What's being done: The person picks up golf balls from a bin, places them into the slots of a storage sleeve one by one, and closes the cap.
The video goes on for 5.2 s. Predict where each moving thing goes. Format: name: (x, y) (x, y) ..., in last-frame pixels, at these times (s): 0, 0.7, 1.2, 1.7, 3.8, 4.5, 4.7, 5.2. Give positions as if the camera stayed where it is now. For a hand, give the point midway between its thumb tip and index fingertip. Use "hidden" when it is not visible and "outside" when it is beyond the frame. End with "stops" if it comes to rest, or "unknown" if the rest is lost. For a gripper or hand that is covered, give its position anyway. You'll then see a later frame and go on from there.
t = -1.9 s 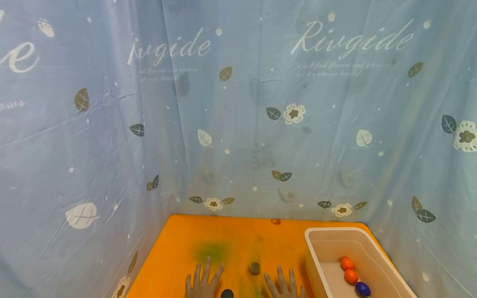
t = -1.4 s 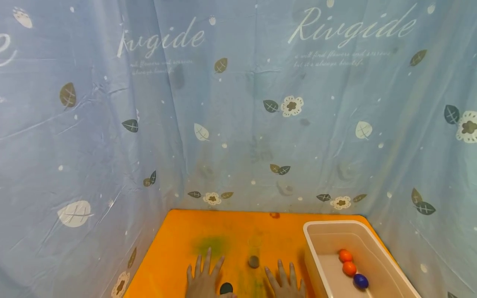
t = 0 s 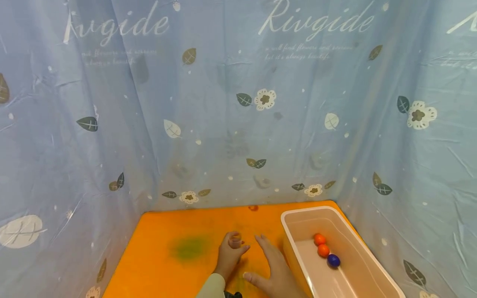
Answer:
clear plastic storage sleeve: (236, 241) (239, 246) (236, 251) (237, 252) (231, 262) stops
orange golf ball: (320, 240) (320, 240) (320, 240) (320, 240) (313, 228) (314, 211) (306, 207) (271, 219)
left hand: (245, 241) (250, 249) (246, 258) (246, 260) (242, 271) stops
right hand: (251, 253) (302, 206) (310, 207) (314, 220) (316, 229) (311, 209) (303, 203) (270, 218)

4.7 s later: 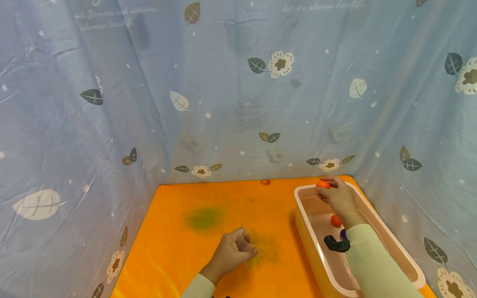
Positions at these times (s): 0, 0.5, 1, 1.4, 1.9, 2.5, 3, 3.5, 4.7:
orange golf ball: (323, 186) (285, 199) (261, 226) (254, 236) hidden hidden hidden hidden hidden
right hand: (320, 183) (283, 199) (258, 226) (251, 238) (252, 239) (260, 223) (288, 194) (312, 180) (330, 198)

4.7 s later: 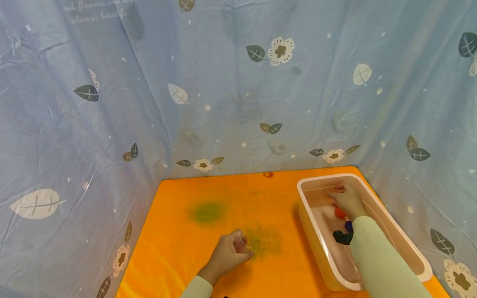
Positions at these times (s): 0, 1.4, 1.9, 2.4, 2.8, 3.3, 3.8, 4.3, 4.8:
orange golf ball: (340, 213) hidden hidden (331, 198) (329, 197) (321, 180) (293, 191) (270, 211) (256, 226)
left hand: (252, 252) (248, 250) (248, 251) (248, 251) (248, 252) (251, 250) (252, 248) (256, 245) (259, 245)

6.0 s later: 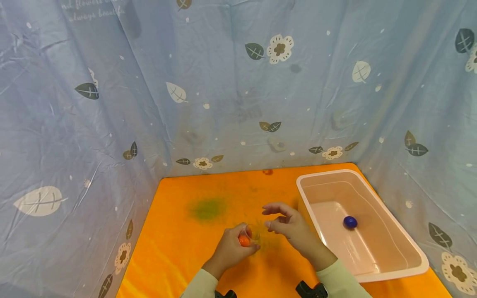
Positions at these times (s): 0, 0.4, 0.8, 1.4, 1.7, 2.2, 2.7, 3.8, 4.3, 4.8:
blue golf ball: (350, 222) (350, 222) (350, 222) (350, 222) hidden hidden hidden (333, 195) (334, 182) (302, 176)
right hand: (266, 217) (298, 194) (329, 186) (345, 200) (345, 209) (341, 215) (337, 214) (331, 198) (330, 182) (300, 174)

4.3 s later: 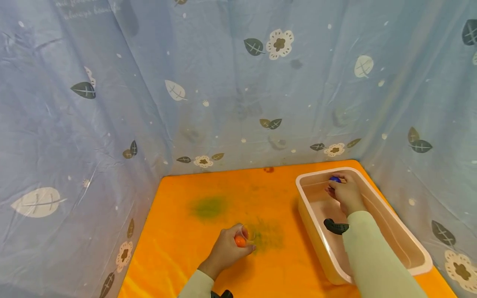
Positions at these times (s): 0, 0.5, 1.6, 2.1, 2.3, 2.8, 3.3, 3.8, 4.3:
clear plastic storage sleeve: (242, 238) (242, 238) (244, 237) (244, 238) (243, 238) (244, 238) (230, 231) (194, 222) (191, 225)
orange golf ball: (240, 240) (240, 241) (243, 240) (242, 240) (242, 240) (241, 241) (227, 234) (193, 226) (188, 230)
blue golf ball: (335, 180) (302, 175) (256, 211) (252, 226) (252, 228) (246, 235) (231, 228) (195, 220) (191, 223)
left hand: (253, 246) (253, 246) (255, 245) (258, 243) (257, 244) (257, 244) (242, 236) (207, 223) (202, 226)
right hand: (331, 180) (301, 172) (254, 211) (248, 225) (248, 229) (250, 229) (257, 226) (258, 233) (241, 242)

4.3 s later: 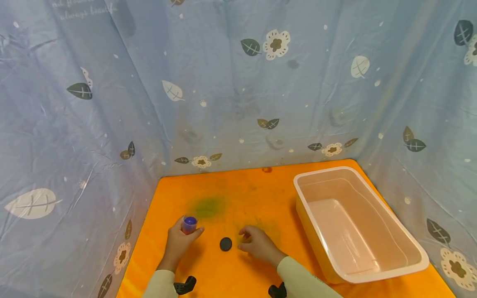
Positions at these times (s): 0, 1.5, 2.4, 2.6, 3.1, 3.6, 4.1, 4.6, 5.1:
clear plastic storage sleeve: (189, 226) (194, 231) (227, 239) (228, 239) (227, 239) (228, 240) (234, 239) (240, 227) (245, 220)
black round cap: (226, 244) (238, 219) (231, 224) (230, 225) (233, 232) (234, 235) (240, 236) (243, 222) (246, 215)
orange golf ball: (186, 230) (193, 236) (224, 242) (225, 243) (223, 242) (224, 242) (230, 242) hidden hidden
blue golf ball: (189, 223) (195, 228) (229, 237) (230, 238) (228, 237) (229, 239) (234, 238) hidden hidden
left hand: (200, 226) (205, 231) (240, 243) (241, 243) (240, 244) (241, 243) (246, 243) (253, 229) (258, 224)
right hand: (239, 242) (233, 221) (230, 225) (229, 227) (230, 234) (230, 238) (237, 241) (242, 222) (267, 223)

